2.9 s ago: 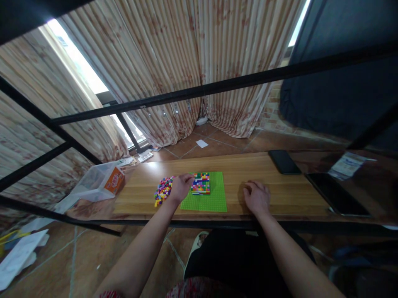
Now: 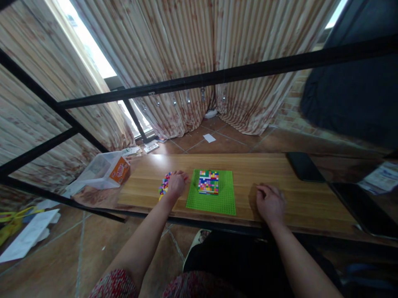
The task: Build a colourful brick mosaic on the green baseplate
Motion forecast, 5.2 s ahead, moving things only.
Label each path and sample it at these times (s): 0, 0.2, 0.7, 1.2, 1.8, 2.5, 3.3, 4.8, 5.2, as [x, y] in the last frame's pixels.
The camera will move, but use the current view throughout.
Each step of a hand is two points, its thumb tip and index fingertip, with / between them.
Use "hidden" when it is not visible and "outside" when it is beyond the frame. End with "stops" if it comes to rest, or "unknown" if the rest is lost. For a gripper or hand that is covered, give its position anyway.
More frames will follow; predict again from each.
small toy brick: hidden hidden hidden hidden hidden hidden [185, 176] [203, 173] [205, 173]
left hand: [186, 181]/[189, 181] [188, 181]/[190, 184] [202, 174]/[206, 174] [206, 175]/[209, 176] [208, 174]/[206, 169] [209, 173]/[208, 170] [184, 179]/[188, 178] [203, 175]/[203, 169] [207, 173]/[208, 170]

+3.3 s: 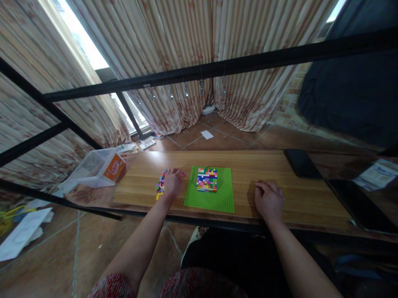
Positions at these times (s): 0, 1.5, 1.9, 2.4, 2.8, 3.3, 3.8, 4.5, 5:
small toy brick: [182, 174] [201, 171] [203, 170] hidden hidden hidden hidden hidden hidden
small toy brick: hidden hidden hidden hidden hidden hidden [183, 177] [196, 173] [198, 171]
left hand: [181, 177]/[185, 175] [201, 172]/[201, 167] [205, 171]/[206, 167] [204, 171]/[206, 169] [180, 177]/[184, 174] [175, 179]/[179, 178] [185, 178]/[184, 178] [195, 177]/[200, 176] [197, 174]/[200, 173]

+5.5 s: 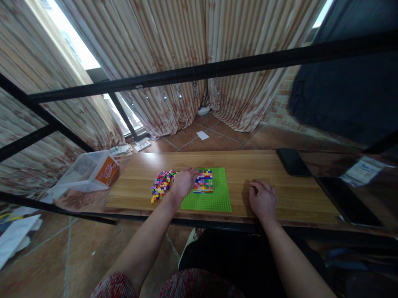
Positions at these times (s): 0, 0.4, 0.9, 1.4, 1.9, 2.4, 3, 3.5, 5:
left hand: [196, 174]/[198, 178] [193, 175]/[197, 171] [193, 171]/[193, 167] [196, 173]/[200, 170] [187, 175]/[190, 172] [174, 182]/[176, 175] [187, 179]/[188, 179] [192, 177]/[191, 177] [199, 175]/[194, 177]

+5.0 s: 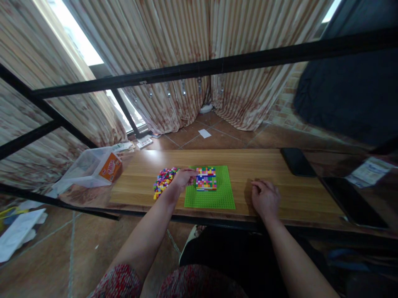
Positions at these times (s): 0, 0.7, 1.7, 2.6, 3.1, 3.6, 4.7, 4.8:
left hand: [201, 172]/[197, 174] [202, 171]/[197, 173] [197, 174]/[197, 173] [198, 171]/[197, 172] [199, 171]/[196, 172] [182, 175]/[182, 174] [175, 182]/[180, 182] [175, 183]/[181, 182]

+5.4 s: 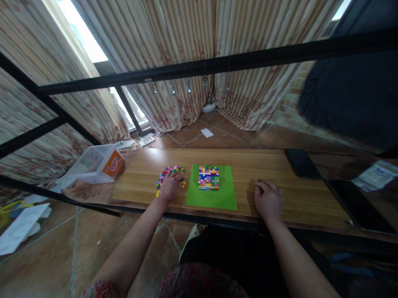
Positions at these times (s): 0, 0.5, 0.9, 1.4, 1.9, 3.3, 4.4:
small toy brick: hidden [188, 172] [203, 171] [207, 171] [206, 172] hidden hidden
left hand: [182, 182]/[186, 182] [188, 175]/[192, 176] [202, 174]/[204, 171] [205, 171]/[209, 174] [206, 172]/[209, 172] [204, 169]/[203, 163] [207, 170]/[207, 165]

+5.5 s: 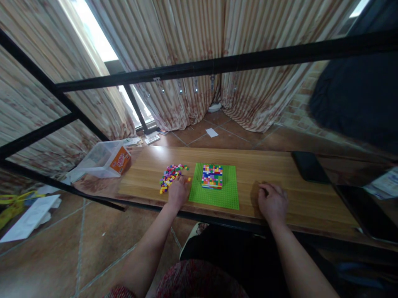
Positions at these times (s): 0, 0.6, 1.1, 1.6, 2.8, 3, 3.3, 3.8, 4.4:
small yellow brick: [189, 179] [190, 178] [204, 172] [206, 171] [204, 169] [206, 170] hidden hidden hidden
left hand: [185, 183]/[188, 182] [188, 179]/[191, 181] [203, 173]/[206, 172] [206, 170]/[208, 169] [204, 171]/[208, 169] [206, 171]/[210, 171] [208, 171]/[211, 171] [207, 172]/[207, 165] [209, 169]/[209, 164]

